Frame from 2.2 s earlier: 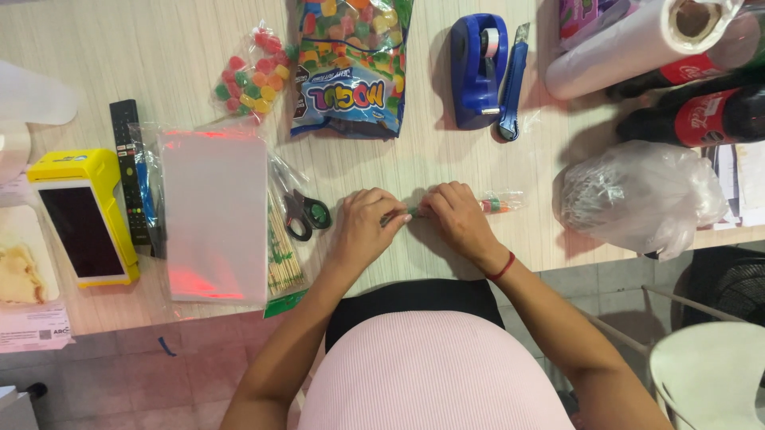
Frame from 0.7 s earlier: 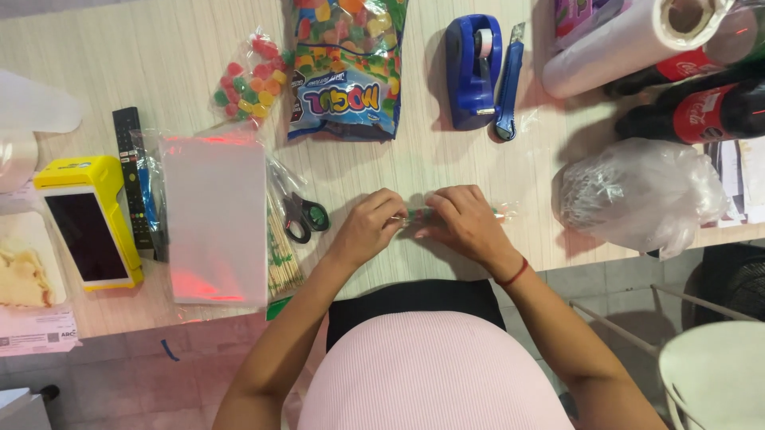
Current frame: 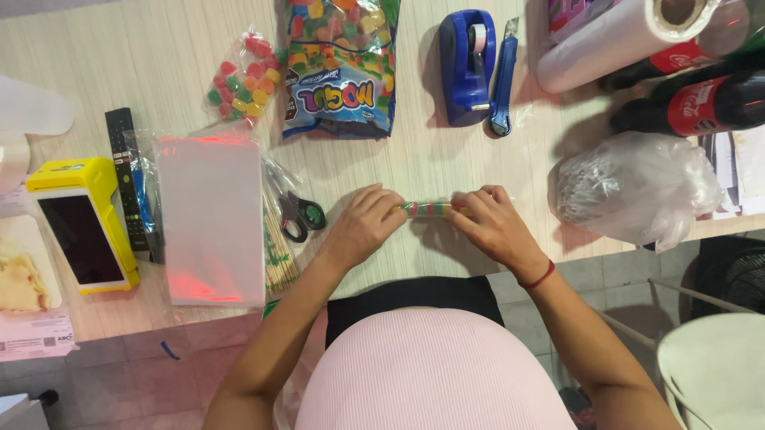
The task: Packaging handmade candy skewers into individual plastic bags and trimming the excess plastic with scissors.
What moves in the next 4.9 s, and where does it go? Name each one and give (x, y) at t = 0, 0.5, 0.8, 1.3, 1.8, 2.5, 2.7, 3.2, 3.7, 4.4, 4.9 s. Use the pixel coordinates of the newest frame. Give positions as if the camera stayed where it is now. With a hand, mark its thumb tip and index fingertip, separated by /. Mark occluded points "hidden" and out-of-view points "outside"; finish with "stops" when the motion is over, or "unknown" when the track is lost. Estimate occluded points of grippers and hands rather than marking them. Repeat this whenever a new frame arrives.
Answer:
gummy candy skewer in clear wrapper: (435, 209) (434, 212) (435, 212) (438, 213) (436, 218) (443, 214) (448, 192) (444, 194) (441, 196) (441, 215) (443, 215)
left hand: (400, 212)/(403, 214) (389, 218)/(392, 223) (392, 221)/(395, 224) (398, 219)/(397, 219) (398, 210)/(392, 211) (413, 217)/(408, 220) (407, 196)/(405, 204) (406, 201)/(404, 204) (402, 198)/(404, 201) (409, 215)/(406, 220) (400, 220)/(408, 215)
right hand: (453, 216)/(448, 213) (465, 229)/(461, 230) (466, 227)/(461, 222) (473, 221)/(467, 216) (472, 221)/(474, 218) (475, 215)/(474, 216) (476, 199)/(467, 197) (472, 199)/(466, 198) (471, 195)/(468, 192) (476, 210)/(469, 209) (477, 210)/(471, 210)

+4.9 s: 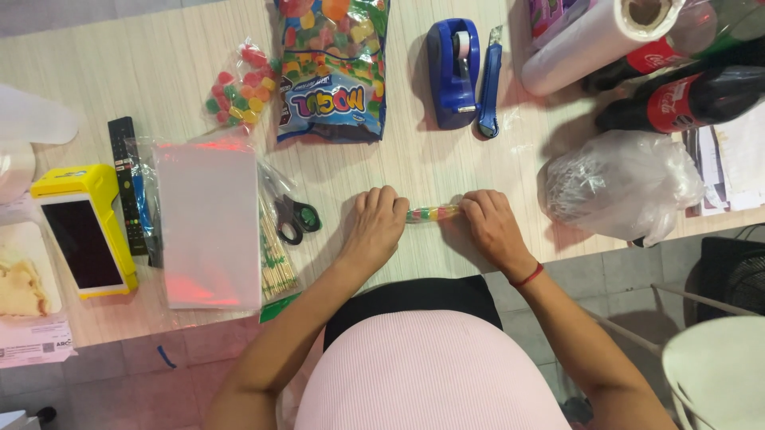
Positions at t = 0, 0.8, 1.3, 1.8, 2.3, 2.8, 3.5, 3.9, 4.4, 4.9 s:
gummy candy skewer in clear wrapper: (434, 213) (430, 199) (426, 205) (426, 202) (424, 205) (424, 206) (419, 211) (398, 210) (397, 205) (430, 217)
left hand: (392, 219)/(399, 213) (390, 203)/(399, 206) (393, 217)/(397, 220) (391, 211)/(388, 204) (393, 216)/(391, 210) (394, 216)/(388, 213) (394, 212)/(388, 213) (393, 210)/(388, 214) (386, 211)/(387, 211) (396, 218)/(396, 213)
right hand: (467, 207)/(461, 208) (455, 201)/(458, 200) (461, 207)/(456, 207) (453, 207)/(454, 191) (475, 85)/(474, 91) (467, 124)/(465, 130) (411, 208)/(413, 208) (391, 210)/(393, 208) (395, 211)/(400, 198) (408, 178)/(410, 173)

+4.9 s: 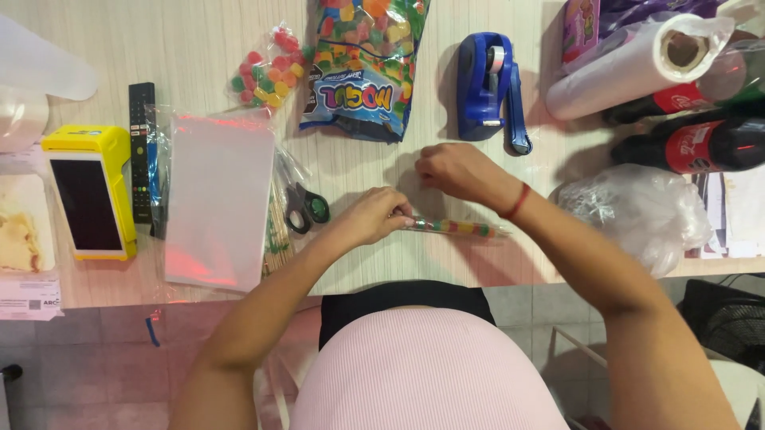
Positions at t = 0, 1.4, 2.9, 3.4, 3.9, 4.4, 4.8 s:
gummy candy skewer in clear wrapper: (443, 226) (429, 211) (427, 211) (434, 216) (432, 220) (426, 228) (420, 232)
left hand: (409, 223)/(409, 217) (349, 187)/(352, 176) (367, 216)/(359, 195) (374, 214)/(377, 216) (369, 219)/(380, 215) (372, 216)/(373, 216) (374, 205)/(370, 212)
right hand: (425, 184)/(427, 180) (506, 105)/(499, 109) (485, 147)/(483, 151) (384, 228)/(380, 202) (389, 233)/(388, 203) (386, 230)/(386, 201) (393, 220)/(397, 194)

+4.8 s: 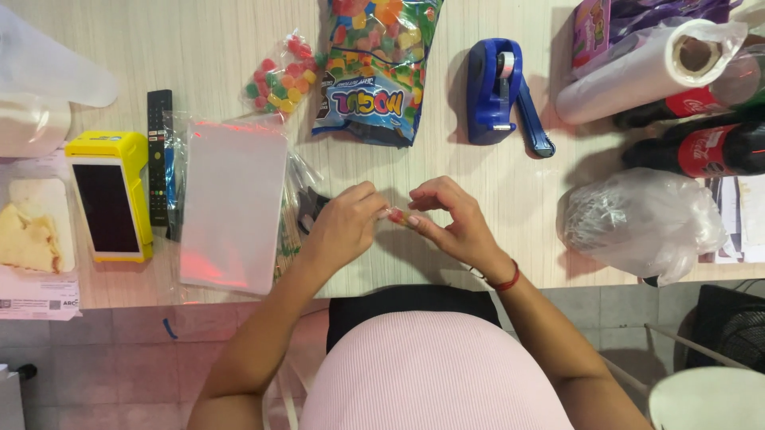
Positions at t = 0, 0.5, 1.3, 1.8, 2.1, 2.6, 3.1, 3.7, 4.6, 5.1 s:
gummy candy skewer in clear wrapper: (433, 234) (444, 241) (423, 227) (412, 226) (407, 230) (408, 238) (425, 256) (424, 258) (430, 267) (433, 263)
left hand: (387, 208)/(383, 214) (413, 211)/(407, 212) (401, 216)/(404, 219) (402, 214)/(399, 217) (383, 218)/(381, 204) (380, 222)/(382, 220) (377, 226)/(381, 226) (381, 233)/(387, 230) (394, 241)/(389, 244) (394, 235)/(391, 240)
right hand: (406, 222)/(409, 196) (415, 218)/(410, 189) (403, 227)/(419, 191) (403, 229)/(416, 188) (395, 229)/(411, 196) (391, 233)/(400, 208) (391, 223)/(391, 229) (389, 239)/(398, 237) (402, 244)/(391, 251) (406, 236)/(397, 258)

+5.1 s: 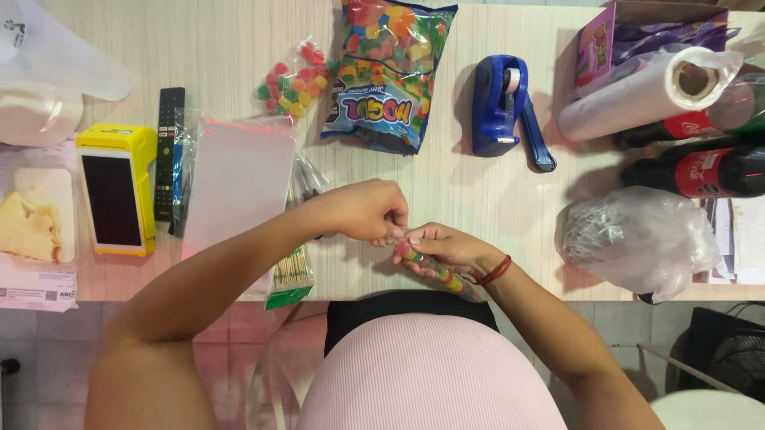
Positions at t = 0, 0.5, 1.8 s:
gummy candy skewer in clear wrapper: (435, 268) (437, 260) (445, 212)
left hand: (398, 239)/(395, 244) (403, 231)/(398, 232) (487, 229)/(487, 215)
right hand: (410, 240)/(399, 262) (413, 230)/(399, 248) (515, 233)/(510, 229)

